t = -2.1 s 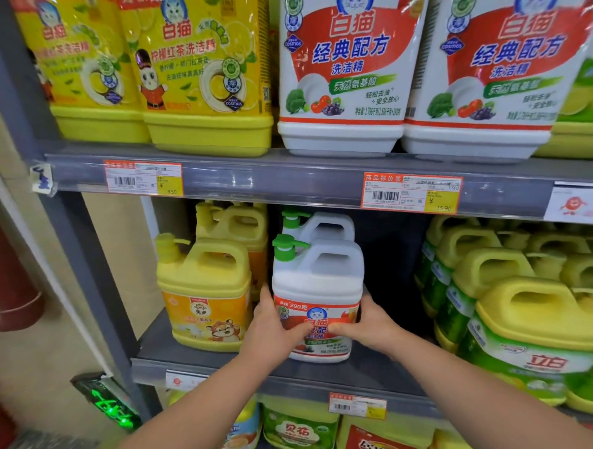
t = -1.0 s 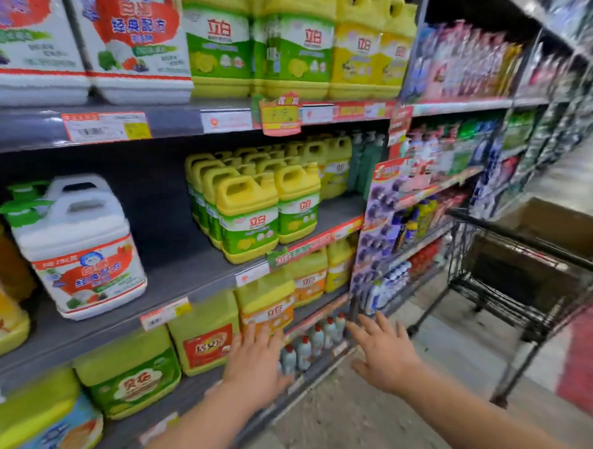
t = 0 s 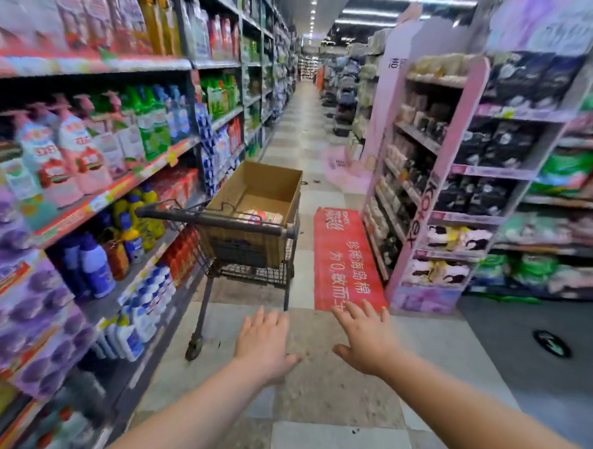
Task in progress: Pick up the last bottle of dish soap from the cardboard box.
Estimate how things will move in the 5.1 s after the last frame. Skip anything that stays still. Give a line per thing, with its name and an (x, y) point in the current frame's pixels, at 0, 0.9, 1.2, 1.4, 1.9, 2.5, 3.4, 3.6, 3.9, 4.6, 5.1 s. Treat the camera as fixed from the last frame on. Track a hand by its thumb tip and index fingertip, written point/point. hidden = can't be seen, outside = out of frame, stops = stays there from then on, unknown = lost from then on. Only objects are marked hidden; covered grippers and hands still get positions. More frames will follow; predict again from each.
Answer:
white dish soap jug with green pump and red label: (262, 218) (262, 218) (262, 218) (262, 218) (262, 218) (262, 218) (261, 223) (261, 221) (260, 212) (245, 184) (253, 171)
left hand: (304, 348)/(286, 303) (343, 213)/(330, 198) (332, 200)/(318, 188) (321, 195)/(307, 184) (279, 194)/(264, 189) (259, 213)/(243, 215) (260, 216)/(257, 227) (259, 214)/(257, 224) (259, 206)/(258, 216) (246, 177)/(241, 189) (255, 163)/(251, 178)
right hand: (331, 340)/(332, 299) (361, 216)/(358, 199) (348, 199)/(344, 185) (335, 193)/(330, 180) (296, 186)/(289, 179) (270, 202)/(262, 201) (261, 218)/(258, 222) (260, 217)/(258, 222) (259, 208)/(257, 213) (242, 178)/(233, 185) (247, 164)/(237, 172)

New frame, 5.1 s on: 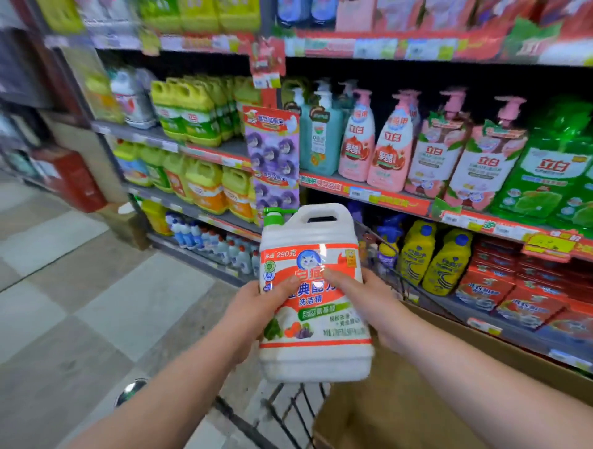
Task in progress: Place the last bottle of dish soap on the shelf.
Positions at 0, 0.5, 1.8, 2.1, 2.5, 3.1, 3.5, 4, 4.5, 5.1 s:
white dish soap jug with green pump and red label: (313, 293) (39, 307) (16, 169) (27, 145) (71, 134) (124, 105) (138, 103) (146, 105) stops
left hand: (302, 280)/(295, 287) (10, 292)/(26, 301) (4, 161)/(11, 169) (21, 137)/(29, 143) (62, 126)/(75, 133) (118, 106)/(122, 105) (134, 110)/(139, 106) (141, 114)/(145, 106) (132, 102)/(126, 103) (126, 98)/(133, 73)
right hand: (321, 274)/(326, 270) (39, 283)/(75, 278) (15, 158)/(31, 160) (27, 134)/(46, 136) (77, 129)/(89, 129) (124, 106)/(137, 102) (135, 106)/(150, 99) (145, 115)/(155, 103) stops

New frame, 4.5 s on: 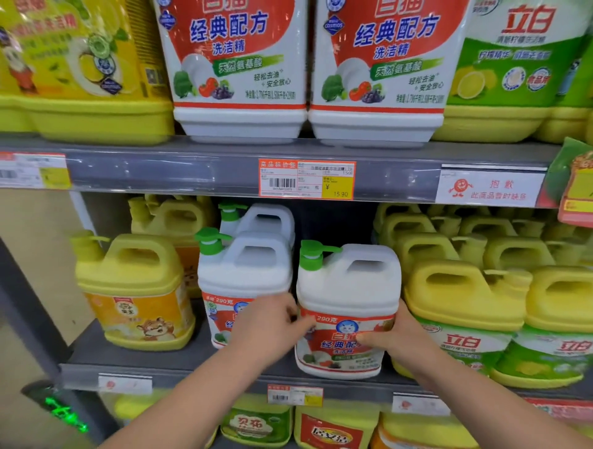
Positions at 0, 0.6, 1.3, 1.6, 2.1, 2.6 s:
white dish soap jug with green pump and red label: (347, 311) (344, 305) (334, 296) (332, 298) stops
left hand: (318, 317)/(293, 324) (275, 303)/(273, 226) (274, 300)/(270, 225) (274, 300)/(270, 226) (273, 300)/(273, 225) (279, 296)/(274, 219)
right hand: (353, 340)/(366, 294) (343, 327)/(365, 293) (334, 300)/(376, 241) (328, 300)/(336, 229) (334, 295)/(339, 231) (335, 294)/(337, 229)

